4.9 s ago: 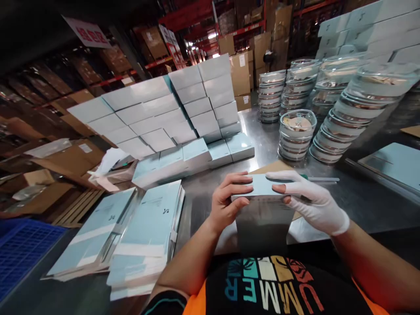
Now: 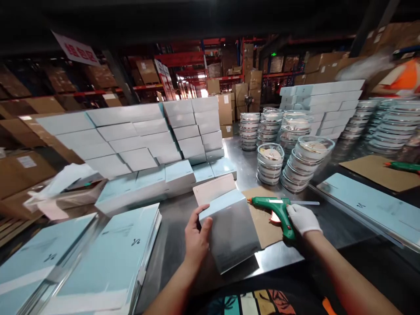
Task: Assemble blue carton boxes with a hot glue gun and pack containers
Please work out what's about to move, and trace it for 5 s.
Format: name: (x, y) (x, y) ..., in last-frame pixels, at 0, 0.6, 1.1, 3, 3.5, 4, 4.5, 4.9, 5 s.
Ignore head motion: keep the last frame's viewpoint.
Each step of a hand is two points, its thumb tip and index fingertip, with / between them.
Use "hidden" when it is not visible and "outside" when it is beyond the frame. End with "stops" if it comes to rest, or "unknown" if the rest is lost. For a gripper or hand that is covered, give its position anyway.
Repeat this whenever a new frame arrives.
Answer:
light blue carton box: (228, 227) (228, 223) (217, 226) (198, 167) stops
light blue carton box: (118, 258) (118, 258) (118, 258) (118, 258) (104, 257) (98, 252) (193, 210) (219, 216) (215, 222)
left hand: (210, 214)/(208, 208) (216, 229)/(216, 215) (216, 230)/(218, 218) (117, 251)/(93, 260) (117, 242)/(85, 250) (82, 244)/(64, 246) (193, 234)/(192, 206) (215, 232)/(186, 199) (211, 234)/(196, 203)
right hand: (279, 198)/(281, 211) (237, 204)/(233, 192) (238, 224)/(232, 217) (209, 170)/(211, 171) (205, 169)/(207, 171) unknown

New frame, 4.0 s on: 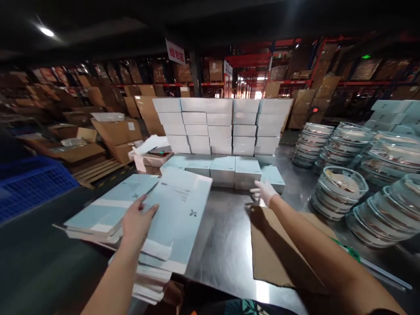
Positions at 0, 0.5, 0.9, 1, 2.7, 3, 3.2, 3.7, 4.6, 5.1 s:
green hot glue gun: (348, 251) (348, 251) (348, 251) (348, 251) (330, 276) (312, 249) (349, 237) (349, 244) (347, 256) (347, 256)
light blue carton box: (172, 214) (270, 222) (292, 241) (293, 248) (313, 265) (322, 274) (323, 272) (328, 275) (306, 267) (372, 286)
left hand: (158, 201)/(147, 196) (253, 243)/(245, 209) (266, 249)/(238, 199) (264, 250)/(250, 208) (277, 239)/(264, 218) (282, 244)/(271, 223) (270, 235)/(256, 217) (268, 226)/(256, 211) (279, 240)/(278, 231) (287, 255)/(284, 240)

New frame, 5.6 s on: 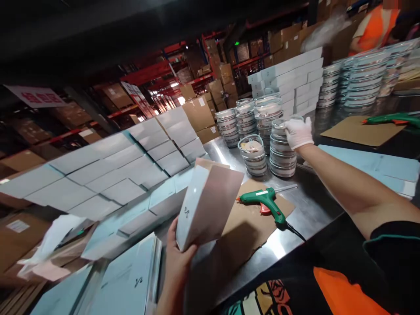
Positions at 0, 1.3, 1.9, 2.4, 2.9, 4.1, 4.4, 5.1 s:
green hot glue gun: (264, 200) (264, 200) (264, 200) (261, 193) (257, 226) (265, 200) (266, 196) (266, 196)
light blue carton box: (207, 206) (227, 219) (227, 234) (215, 234) (222, 234) (221, 234) (228, 230) (230, 235)
left hand: (195, 236)/(178, 218) (229, 253)/(218, 233) (219, 255)/(207, 233) (187, 242)/(187, 231) (209, 241)/(200, 229) (200, 235)/(196, 224) (209, 238)/(205, 224) (208, 252)/(207, 234)
right hand: (285, 130)/(282, 130) (247, 207)/(241, 174) (231, 205)/(230, 196) (270, 207)/(267, 202) (241, 234)/(246, 232) (264, 190)/(273, 200) (227, 209)/(225, 199) (231, 231)/(219, 230)

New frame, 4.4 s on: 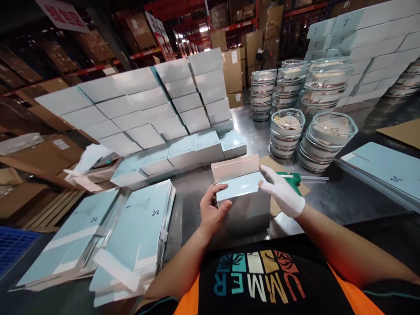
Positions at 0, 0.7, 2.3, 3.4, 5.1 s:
green hot glue gun: (292, 181) (292, 181) (292, 181) (292, 181) (255, 193)
light blue carton box: (243, 199) (235, 204) (230, 132) stops
light blue carton box: (138, 232) (138, 232) (151, 198) (225, 199) (232, 206)
left hand: (232, 201)/(226, 188) (229, 213)/(230, 197) (130, 199)/(130, 202) (221, 206)/(205, 187) (227, 195)/(214, 181)
right hand: (256, 180)/(251, 170) (253, 202)/(243, 198) (236, 158)/(240, 149) (240, 172)/(238, 167) (247, 201)/(251, 202)

